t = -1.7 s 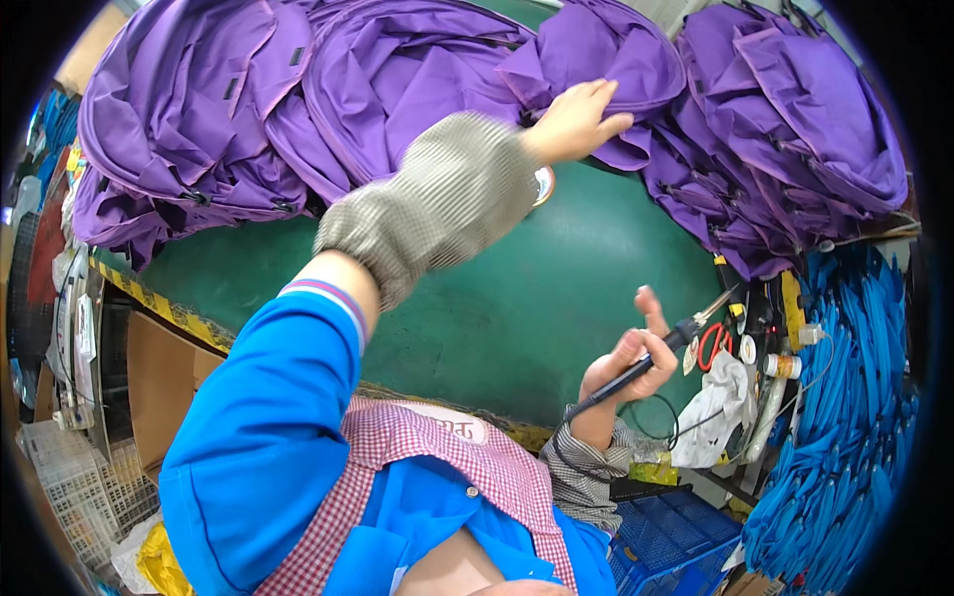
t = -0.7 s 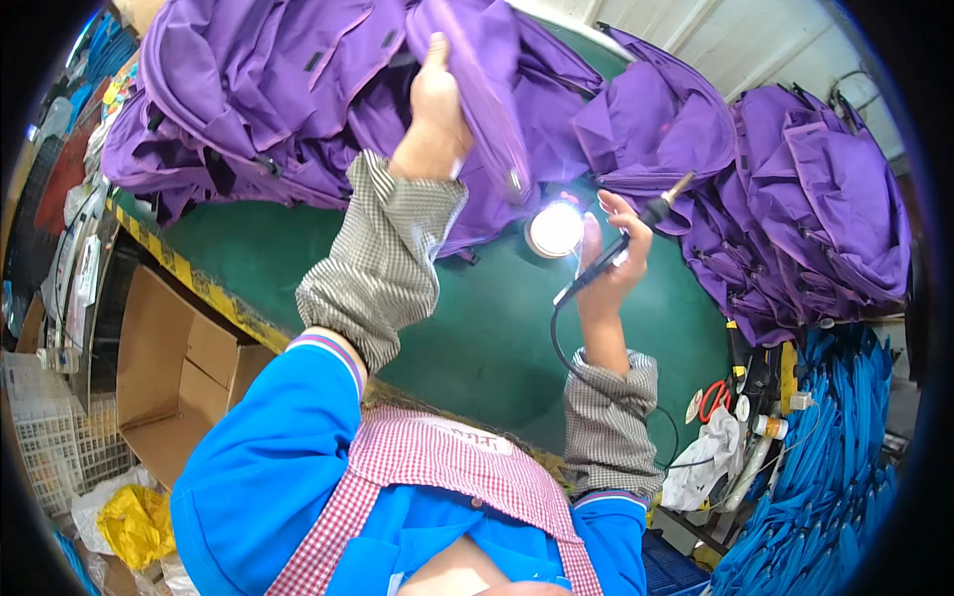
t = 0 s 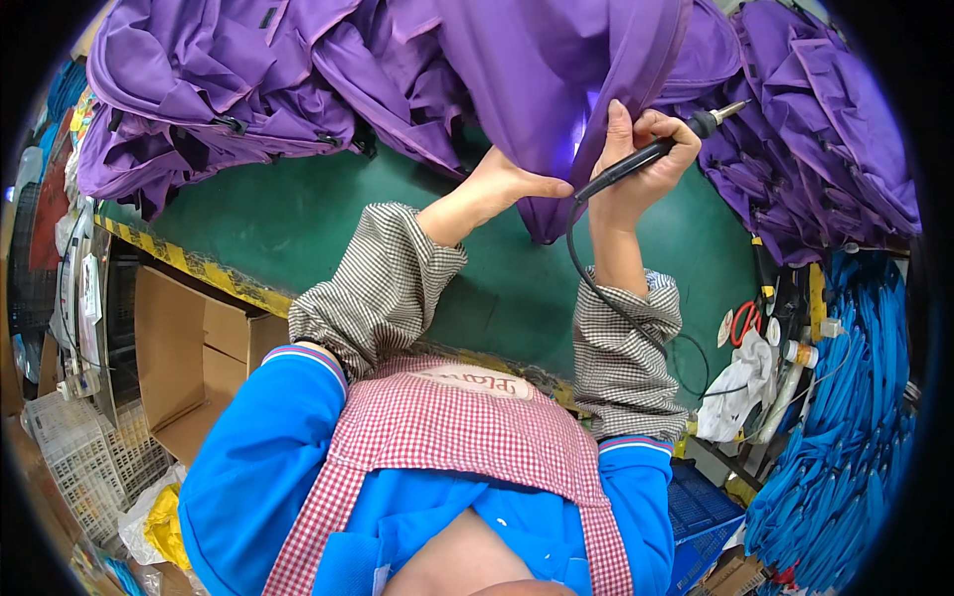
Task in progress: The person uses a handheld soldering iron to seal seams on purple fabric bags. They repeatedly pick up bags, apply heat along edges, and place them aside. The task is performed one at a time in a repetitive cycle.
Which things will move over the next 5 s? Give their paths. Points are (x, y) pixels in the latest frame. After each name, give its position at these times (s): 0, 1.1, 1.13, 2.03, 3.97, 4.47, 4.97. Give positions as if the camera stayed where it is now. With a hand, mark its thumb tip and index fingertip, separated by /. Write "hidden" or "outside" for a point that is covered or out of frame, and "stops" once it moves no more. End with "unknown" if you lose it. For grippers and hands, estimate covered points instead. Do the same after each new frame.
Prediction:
black soldering iron: (656, 150) (587, 294) (587, 292) (618, 234) (887, 288) (693, 105) (690, 95)
purple fabric bag: (566, 82) (590, 142) (588, 142) (615, 142) (672, 110) (639, 120) (643, 126)
left hand: (570, 190)/(566, 139) (583, 180)/(578, 168) (584, 180)/(578, 169) (585, 179)/(584, 141) unknown
right hand: (613, 105)/(651, 127) (581, 286)/(578, 279) (581, 283)/(578, 277) (583, 194)/(633, 189) unknown

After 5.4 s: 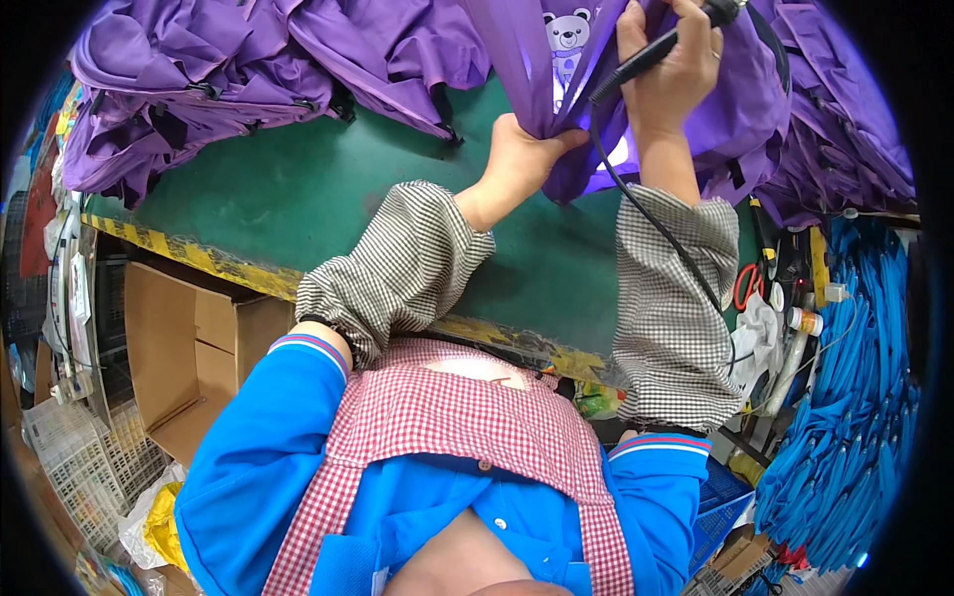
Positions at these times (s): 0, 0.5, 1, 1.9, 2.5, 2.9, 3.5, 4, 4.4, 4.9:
black soldering iron: (678, 39) (586, 257) (695, 198) (591, 243) (695, 216) (767, 294) (654, 164) (605, 105) (597, 62) (619, 79)
purple fabric bag: (626, 82) (630, 122) (615, 126) (641, 117) (690, 88) (728, 14) outside stops
purple fabric bag: (395, 52) (395, 52) (395, 52) (395, 52) (395, 52) (395, 52) (392, 21) outside (475, 3) (516, 43)
left hand: (581, 134)/(574, 116) (581, 134)/(571, 120) (552, 110)/(534, 68) (595, 100)/(594, 57) (585, 163)/(574, 127) outside (397, 100)/(394, 103) outside/(421, 13) (537, 112)/(526, 87) (528, 115)/(525, 83)
right hand: (644, 12)/outside (577, 249)/(573, 239) (641, 151)/(673, 156) (582, 233)/(575, 225) (679, 193)/(715, 196) (750, 270)/(759, 272) (620, 150)/(639, 146) (542, 89)/(582, 90) (527, 36)/(577, 38) (561, 45)/(609, 52)

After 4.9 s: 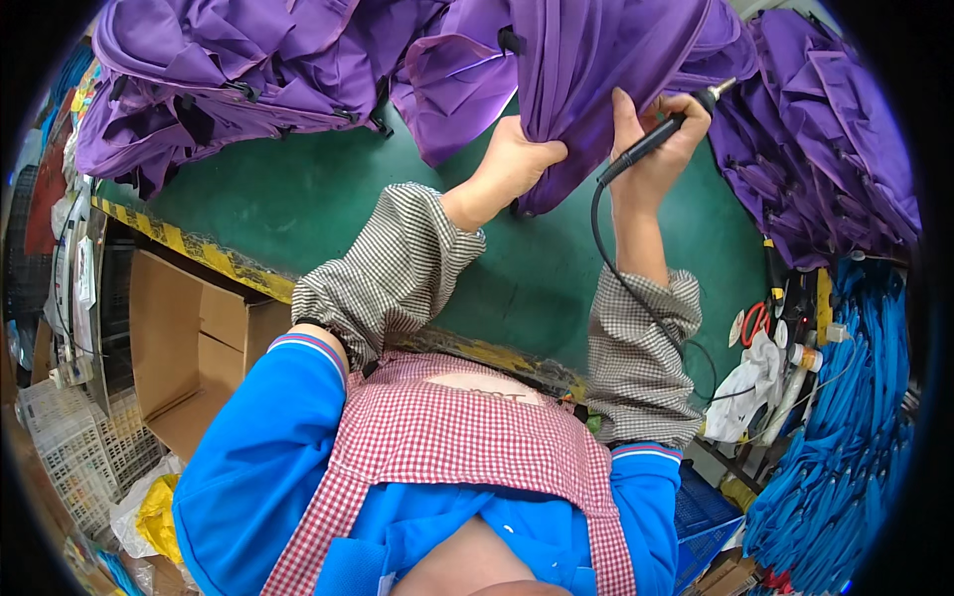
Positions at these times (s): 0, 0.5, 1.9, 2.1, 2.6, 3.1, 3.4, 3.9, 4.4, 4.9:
black soldering iron: (666, 130) (637, 263) (638, 217) (637, 206) (696, 260) (616, 255) (677, 138) hidden (646, 47) (614, 60)
purple fabric bag: (574, 82) (566, 115) (618, 118) (613, 117) (616, 114) (622, 107) (617, 68) (570, 33) (584, 68) (610, 99)
left hand: (573, 152)/(570, 117) (582, 153)/(574, 124) (573, 133)/(575, 117) (590, 133)/(593, 118) (599, 136)/(586, 112) (605, 139)/(593, 119) (599, 175)/(599, 145) unknown
right hand: (616, 88)/(660, 102) (637, 256)/(638, 240) (605, 160)/(647, 157) (608, 158)/(647, 155) (652, 225)/(691, 207) (614, 241)/(605, 231) (638, 108)/(648, 101) unknown

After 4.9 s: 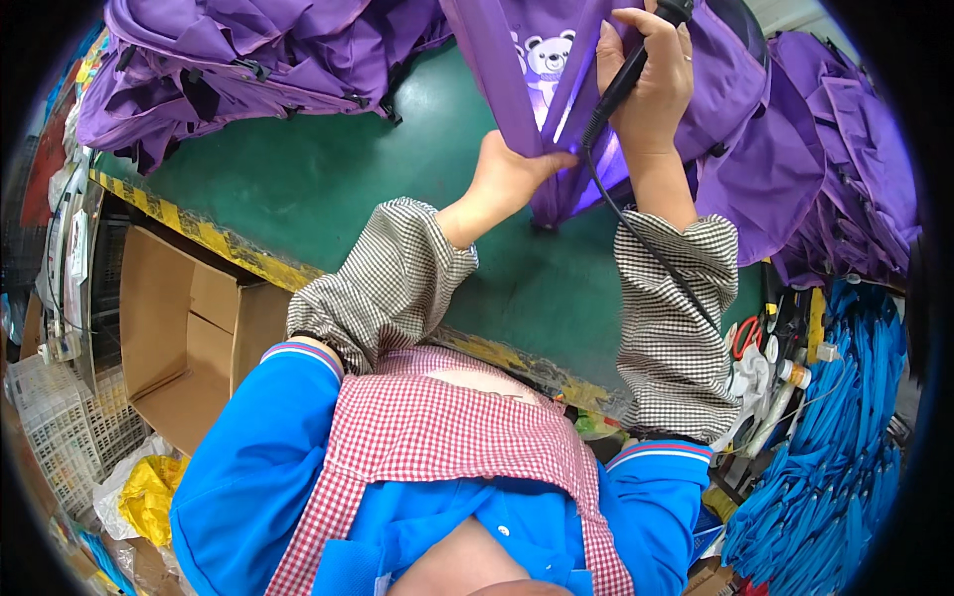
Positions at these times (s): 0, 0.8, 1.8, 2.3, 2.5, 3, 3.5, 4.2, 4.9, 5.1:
black soldering iron: (634, 67) (592, 248) (581, 245) (665, 187) (757, 291) (735, 304) (697, 224) (673, 92) (685, 111) (688, 112)
purple fabric bag: (626, 104) (627, 107) (654, 105) (690, 100) (743, 43) (748, 35) stops
purple fabric bag: (261, 30) (261, 30) (261, 30) (261, 30) (261, 30) (261, 30) outside outside (546, 54) (555, 70)
left hand: (571, 161)/(562, 138) (566, 150)/(556, 119) (577, 114)/(564, 100) (572, 159)/(560, 125) (629, 31)/(615, 15) (608, 18)/outside (166, 3)/(194, 1) (602, 141)/(591, 115) (592, 143)/(587, 114) (593, 147)/(584, 118)
right hand: (619, 29)/(627, 13) (579, 240)/(582, 228) (575, 241)/(571, 227) (649, 153)/(672, 159) (752, 263)/(752, 259) (734, 278)/(733, 282) (673, 194)/(683, 195) (619, 46)/(662, 67) (637, 65)/(681, 78) (643, 66)/(683, 76)

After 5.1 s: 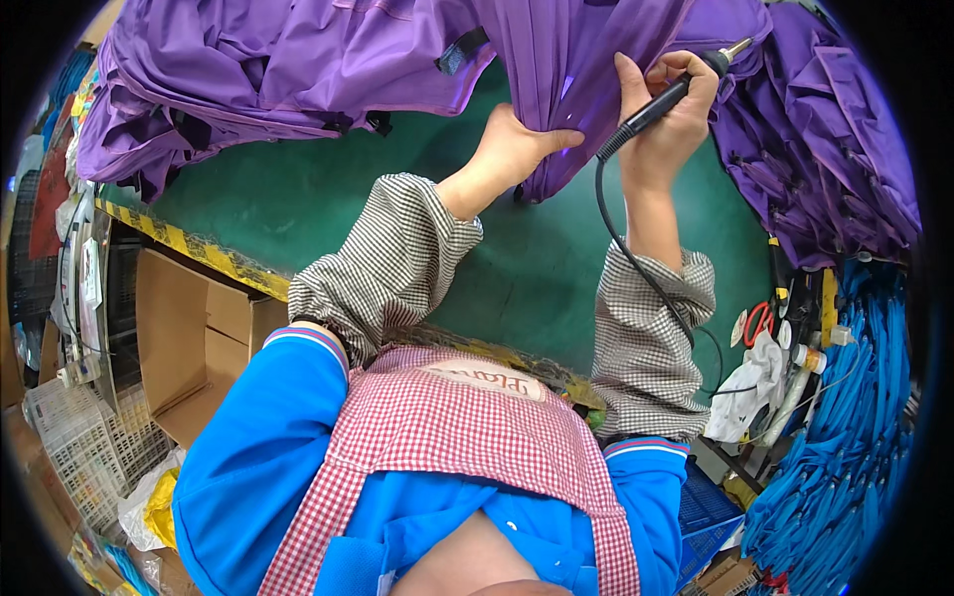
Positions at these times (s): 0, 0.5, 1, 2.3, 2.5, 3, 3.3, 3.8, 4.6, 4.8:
black soldering iron: (671, 97) (599, 243) (595, 187) (719, 239) (728, 127) (882, 381) (697, 63) (628, 26) (590, 246) (688, 198)
purple fabric bag: (529, 67) (534, 82) (558, 87) (579, 64) outside (626, 38) (629, 69) (607, 65) (645, 94) (636, 89)
left hand: (579, 141)/(568, 112) (581, 133)/(567, 106) (577, 119)/(567, 86) (593, 142)/(579, 96) (508, 111)/(519, 81) unknown
right hand: (618, 53)/(661, 59) (592, 232)/(589, 225) (557, 145)/(622, 119) (642, 198)/(645, 181) (670, 86)/(676, 89) unknown

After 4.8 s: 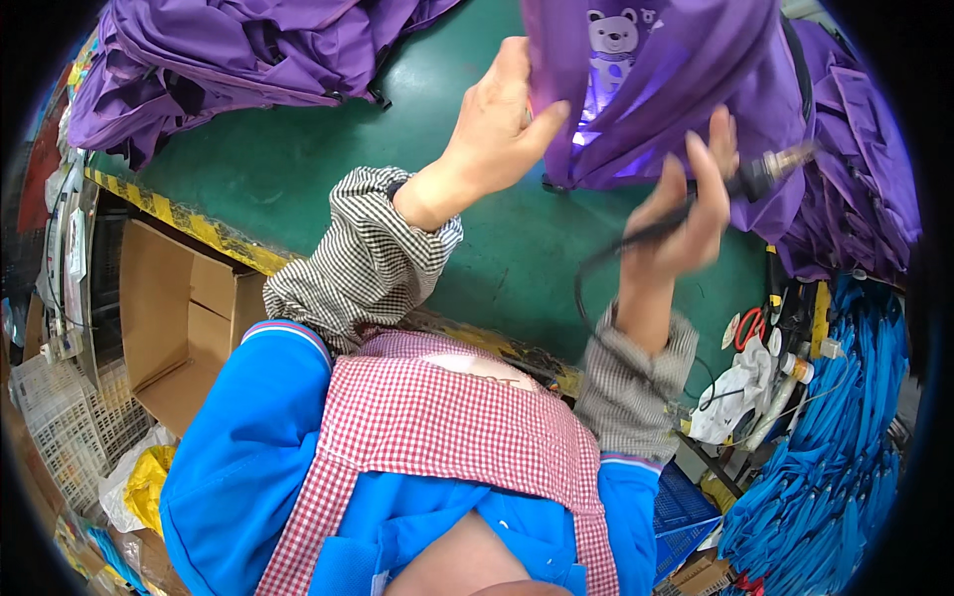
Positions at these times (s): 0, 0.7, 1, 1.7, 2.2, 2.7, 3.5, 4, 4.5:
black soldering iron: (708, 198) (728, 174) (636, 248) (740, 220) (790, 303) (713, 247) (714, 94) (703, 120) (671, 265)
purple fabric bag: (663, 82) (675, 83) (678, 85) (687, 85) hidden (782, 8) stops
purple fabric bag: (253, 37) (253, 37) (253, 37) (253, 37) (253, 37) outside outside (566, 33) (568, 57)
left hand: (573, 110)/(551, 64) (566, 102)/(554, 73) (586, 101)/(579, 83) (547, 98)/(551, 100) (753, 13)/(742, 7) (236, 64)/(191, 89) (611, 115)/(604, 75) (593, 149)/(596, 110) (600, 143)/(593, 113)
right hand: (652, 165)/(692, 157) (689, 131)/(721, 125) (622, 253)/(649, 214) (727, 187)/(747, 194) (788, 268)/(791, 274) (708, 212)/(710, 213) (649, 52)/(700, 71) (655, 78)/(694, 95) (662, 255)/(678, 226)

